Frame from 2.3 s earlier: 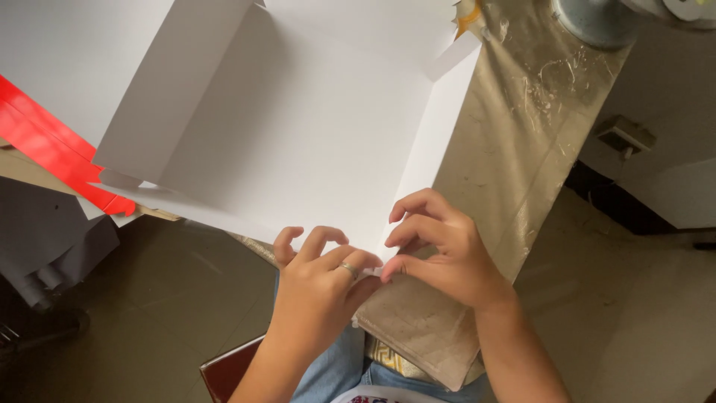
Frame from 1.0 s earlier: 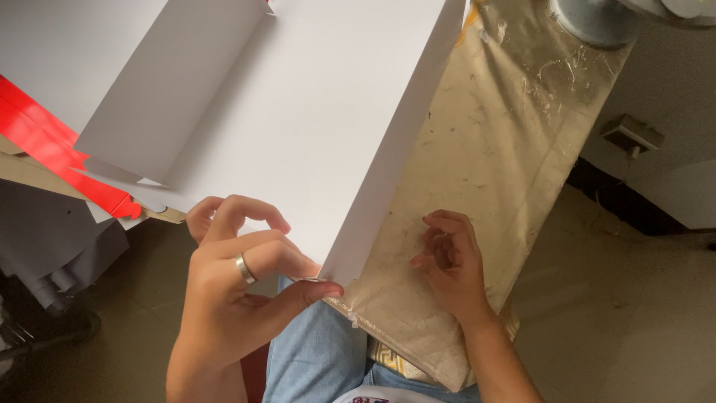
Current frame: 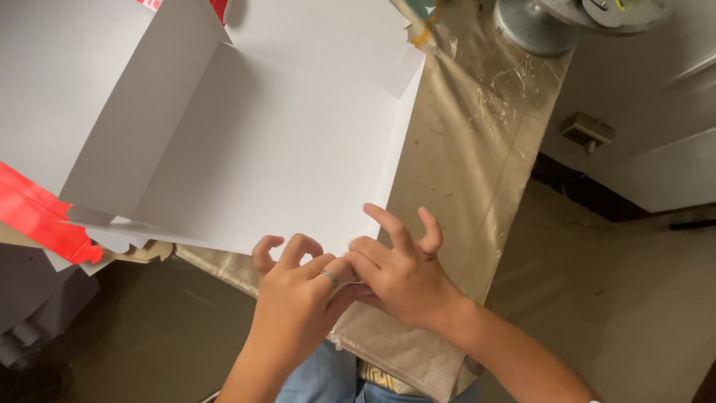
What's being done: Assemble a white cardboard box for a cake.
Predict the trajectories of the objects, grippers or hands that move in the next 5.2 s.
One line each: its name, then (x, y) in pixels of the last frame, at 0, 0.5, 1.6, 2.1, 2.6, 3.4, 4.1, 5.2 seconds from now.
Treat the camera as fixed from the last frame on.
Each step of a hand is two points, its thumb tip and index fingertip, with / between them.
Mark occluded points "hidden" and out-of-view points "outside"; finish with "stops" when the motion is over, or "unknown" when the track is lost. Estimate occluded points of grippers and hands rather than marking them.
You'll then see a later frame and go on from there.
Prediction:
white cardboard cake box: (268, 143) (281, 139) (285, 145) (285, 149) (284, 118) (234, 120) (242, 161) (274, 167)
left hand: (361, 288)/(355, 271) (360, 288)/(351, 265) (343, 278)/(350, 256) (333, 277)/(350, 258) (328, 269)/(254, 224) (300, 246)/(265, 231) (265, 295)/(235, 245) (286, 300)/(288, 284)
right hand: (344, 282)/(347, 252) (368, 284)/(373, 268) (372, 254)/(372, 256) (371, 259)/(370, 256) (384, 226)/(386, 208) (332, 217)/(356, 190) (324, 265)/(329, 241) (343, 293)/(350, 285)

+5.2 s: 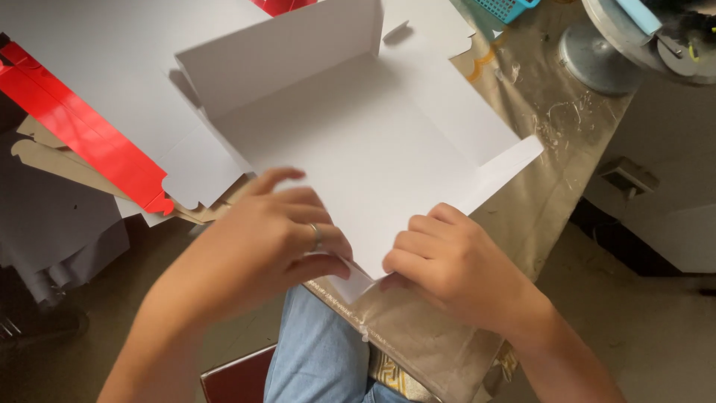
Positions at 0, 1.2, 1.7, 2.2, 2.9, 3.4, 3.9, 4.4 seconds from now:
white cardboard cake box: (349, 151) (439, 155) (438, 164) (500, 185) (433, 180) (332, 124) (336, 103) (330, 102)
left hand: (342, 275)/(345, 261) (315, 230)/(343, 210) (340, 281)/(352, 266) (510, 330)/(530, 311) (520, 394)/(534, 374) (394, 246)/(396, 237) (381, 227)/(372, 226) (380, 215)/(374, 210)
right hand: (389, 280)/(400, 273) (487, 268)/(496, 259) (375, 308)/(392, 286) (504, 337)/(559, 326) (538, 360)/(565, 343) (421, 249)/(419, 247) (420, 229)/(414, 226) (412, 221)/(411, 216)

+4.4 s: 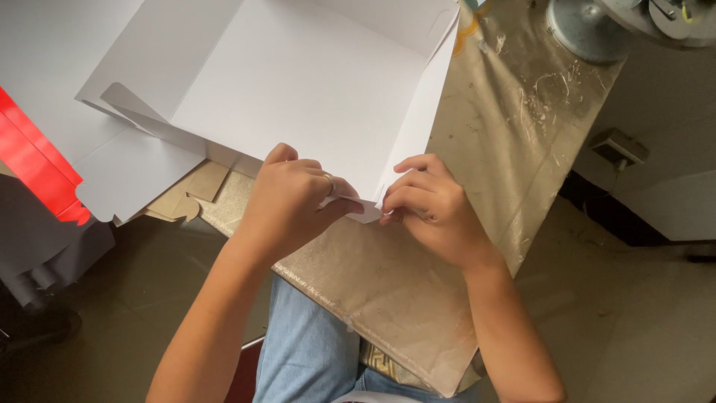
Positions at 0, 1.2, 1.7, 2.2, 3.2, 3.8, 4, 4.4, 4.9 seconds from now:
white cardboard cake box: (293, 87) (298, 85) (292, 78) (301, 82) (305, 94) (314, 90) (315, 90) stops
left hand: (357, 208)/(351, 203) (357, 209)/(348, 208) (353, 202)/(347, 202) (358, 208)/(358, 179) (361, 221)/(363, 201) (362, 222)/(356, 211) (350, 225)/(359, 198) (336, 215)/(357, 190) (345, 216)/(365, 189)
right hand: (392, 213)/(389, 208) (383, 209)/(390, 208) (373, 199)/(379, 200) (374, 206)/(383, 197) (378, 220)/(392, 209) (371, 246)/(380, 191) (368, 228)/(369, 184) (365, 231)/(373, 186) (363, 228)/(381, 185)

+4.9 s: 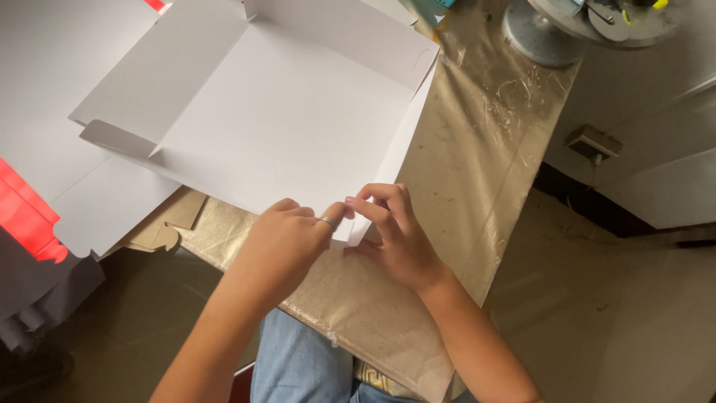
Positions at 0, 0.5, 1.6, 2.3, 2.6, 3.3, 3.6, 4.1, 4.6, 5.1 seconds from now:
white cardboard cake box: (282, 120) (280, 119) (269, 122) (261, 124) (259, 123) (251, 127) (261, 133) (253, 130) (257, 134) (265, 130)
left hand: (321, 238)/(337, 210) (323, 229)/(344, 200) (327, 223)/(343, 204) (323, 249)/(322, 244) (320, 245)/(321, 239) (327, 247)/(326, 241) (324, 253)/(325, 249) (333, 253)/(332, 247) (319, 257)/(320, 253) (344, 258)/(340, 253)
right hand: (341, 248)/(349, 205) (341, 240)/(360, 200) (367, 227)/(366, 221) (348, 239)/(351, 230) (343, 237)/(347, 229) (338, 240)/(345, 234) (341, 244)/(349, 235) (343, 237)/(354, 231) (359, 232)/(351, 233) (358, 230)/(350, 228)

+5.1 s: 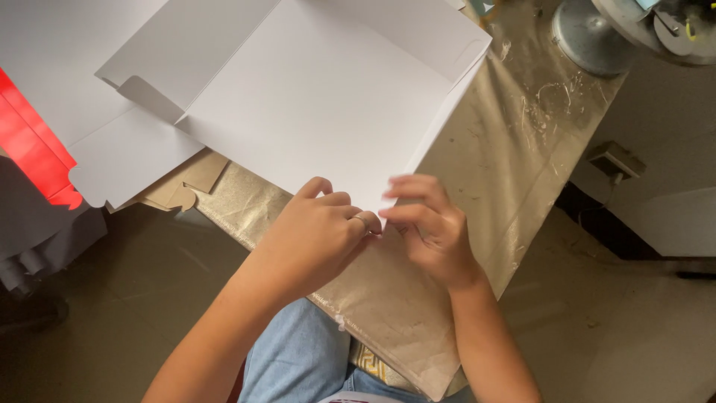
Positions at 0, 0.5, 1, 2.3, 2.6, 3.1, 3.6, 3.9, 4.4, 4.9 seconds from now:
white cardboard cake box: (315, 98) (315, 103) (292, 99) (292, 99) (293, 90) stops
left hand: (376, 242)/(371, 236) (372, 259)/(366, 239) (297, 259)/(188, 209) (255, 232)/(163, 237) (279, 224)/(185, 206) (259, 216)/(183, 191) (250, 221)/(205, 199) (224, 241)/(208, 221) (179, 262)/(161, 247) (238, 222)/(171, 189)
right hand: (391, 216)/(387, 212) (374, 230)/(383, 225) (500, 160)/(516, 140) (555, 146)/(533, 137) (405, 174)/(461, 99) (383, 168)/(388, 169) (445, 146)/(461, 127) (390, 177)/(456, 105) (475, 132)/(476, 114) (405, 165)/(449, 112)

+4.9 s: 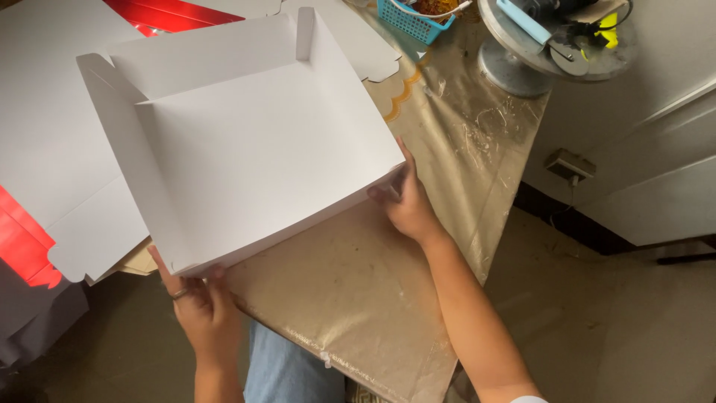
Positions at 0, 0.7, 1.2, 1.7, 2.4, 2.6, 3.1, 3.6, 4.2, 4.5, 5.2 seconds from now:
white cardboard cake box: (253, 146) (288, 134) (284, 128) (282, 128) (274, 127) (273, 127) (276, 127) (285, 128) stops
left hand: (218, 269)/(151, 248) (207, 232)/(173, 204) (194, 232)/(184, 207) (191, 231)/(185, 208) (208, 223)/(186, 206) (206, 223)/(198, 212) (210, 220)/(201, 212) (218, 216)/(207, 209) (202, 235)/(163, 211) (202, 238)/(158, 213) (253, 229)/(191, 204)
right hand: (368, 191)/(399, 139) (418, 177)/(414, 160) (415, 174)/(411, 176) (414, 171)/(408, 170) (404, 173)/(400, 170) (402, 173)/(399, 167) (382, 177)/(397, 157) (385, 172)/(403, 157) (444, 171)/(419, 143) (442, 177)/(428, 139) (356, 200)/(436, 158)

